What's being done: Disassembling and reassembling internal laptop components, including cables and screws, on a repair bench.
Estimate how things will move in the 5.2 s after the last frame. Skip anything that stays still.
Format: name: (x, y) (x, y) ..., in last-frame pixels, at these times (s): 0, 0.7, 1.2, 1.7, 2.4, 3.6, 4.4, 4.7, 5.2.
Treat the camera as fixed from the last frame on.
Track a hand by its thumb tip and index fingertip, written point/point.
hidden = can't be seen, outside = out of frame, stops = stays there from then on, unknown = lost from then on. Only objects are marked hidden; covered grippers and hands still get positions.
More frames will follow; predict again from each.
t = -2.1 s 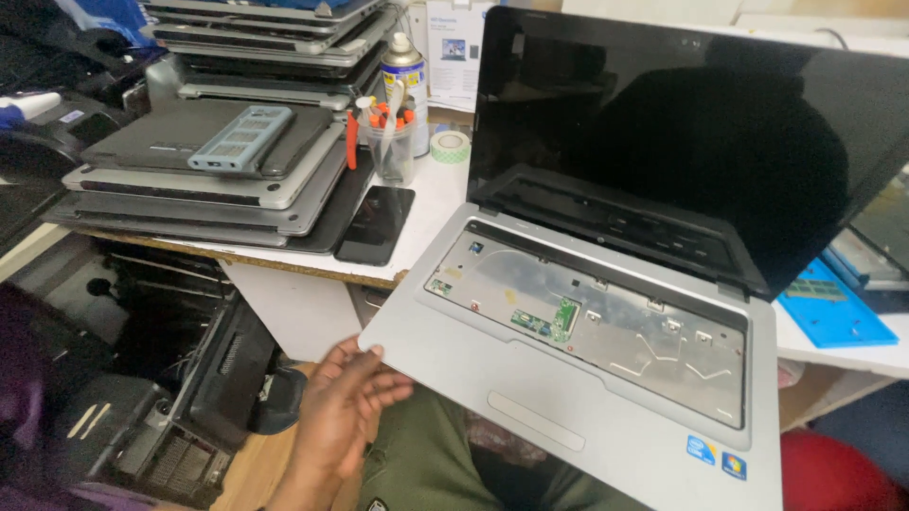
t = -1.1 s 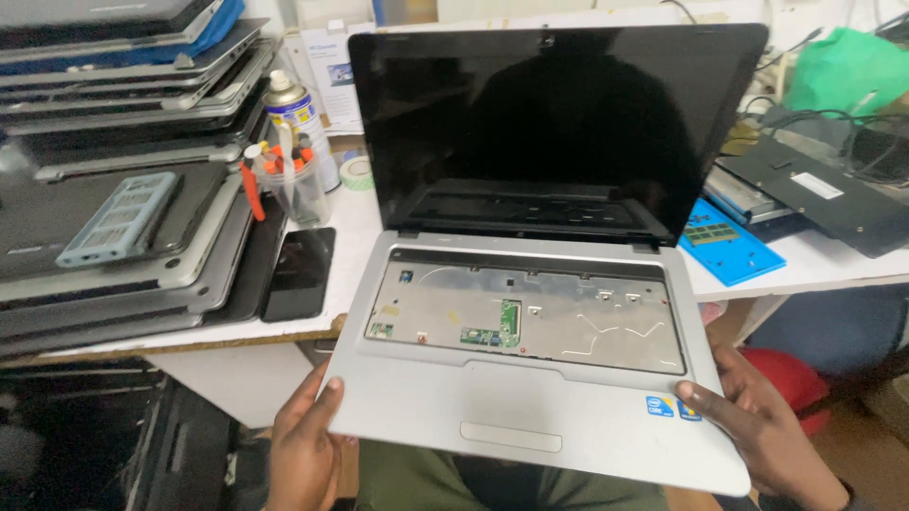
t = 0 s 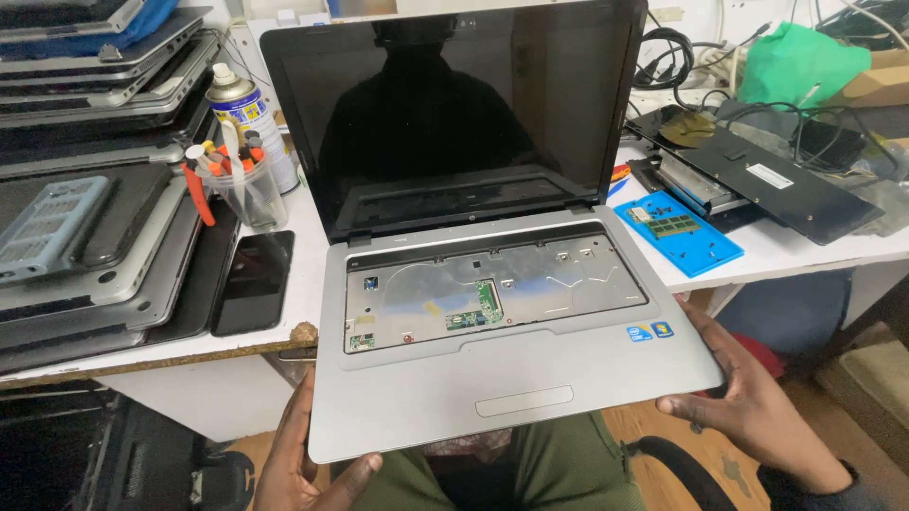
left hand: (376, 455)/(310, 374) (380, 451)/(312, 360) (379, 448)/(309, 357) (371, 454)/(304, 360) (377, 456)/(312, 373) (375, 446)/(313, 383) (379, 442)/(315, 385) stops
right hand: (661, 399)/(673, 300) (653, 401)/(675, 303) (652, 401)/(672, 304) (652, 407)/(670, 302) (658, 403)/(683, 309) (572, 429)/(553, 408) (547, 442)/(539, 435) (569, 433)/(552, 421) (688, 409)/(664, 378)

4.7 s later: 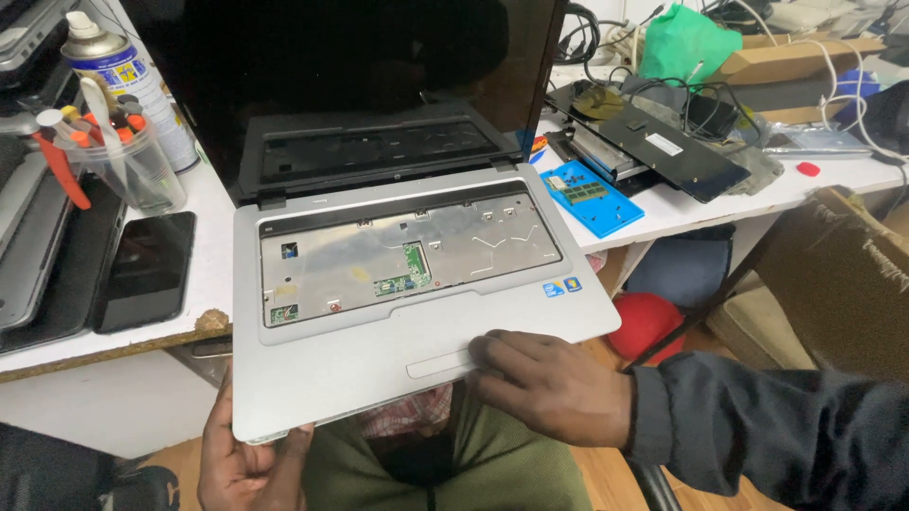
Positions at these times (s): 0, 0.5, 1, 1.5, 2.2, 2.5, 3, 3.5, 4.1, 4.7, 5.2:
right hand: (492, 387)/(476, 379) (597, 354)/(577, 329) (616, 340)/(598, 319) (616, 344)/(598, 323) (627, 342)/(602, 318) (642, 337)/(614, 316) (647, 339)/(614, 317) (637, 343)/(612, 322) (642, 337)/(615, 315) (608, 289)/(596, 262) (621, 330)/(593, 261)

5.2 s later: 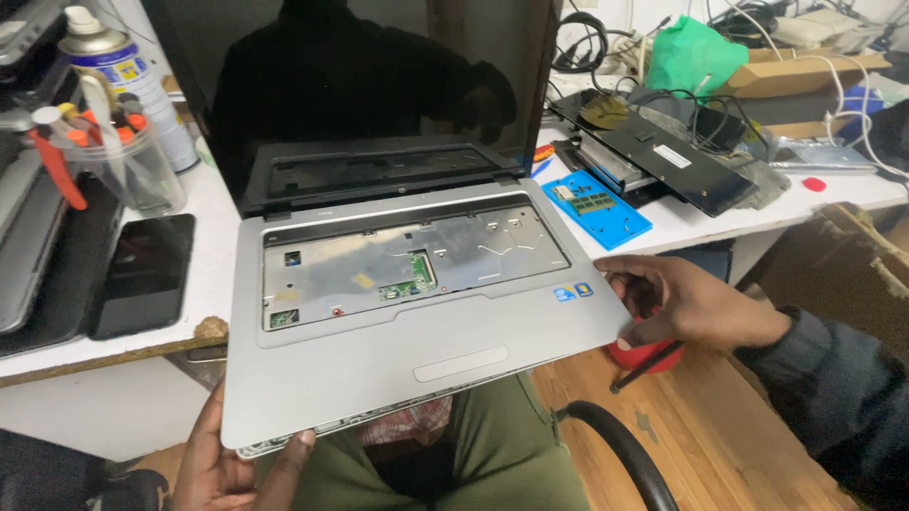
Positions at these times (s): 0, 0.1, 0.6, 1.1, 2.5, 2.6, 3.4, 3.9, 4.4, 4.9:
left hand: (306, 430)/(229, 374) (308, 427)/(230, 379) (290, 445)/(205, 389) (200, 338)/(191, 313) (292, 289)/(287, 253) (296, 289)/(287, 256) (247, 408)/(265, 372) (237, 436)/(258, 372) (253, 420)/(254, 371) (311, 437)/(248, 369)
right hand: (621, 342)/(593, 270) (623, 333)/(595, 265) (313, 263)/(300, 263) (284, 260)/(297, 263) (544, 236)/(540, 244) (600, 216)/(598, 221) (569, 178)/(568, 183) (475, 215)/(469, 217) (446, 245)/(440, 241) (286, 259)/(278, 252)

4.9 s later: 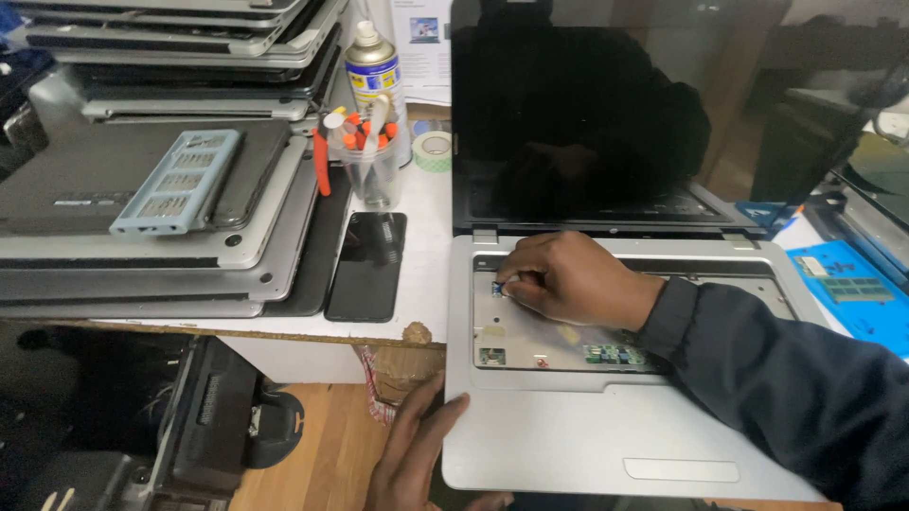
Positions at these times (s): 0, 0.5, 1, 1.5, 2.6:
left hand: (514, 491)/(465, 401) (506, 493)/(460, 401) (506, 491)/(461, 402) (501, 490)/(457, 404) (425, 420)/(421, 385)
right hand: (507, 293)/(498, 283) (502, 292)/(513, 300) (504, 294)/(509, 297) (610, 302)/(595, 297) (810, 510)/(752, 391)

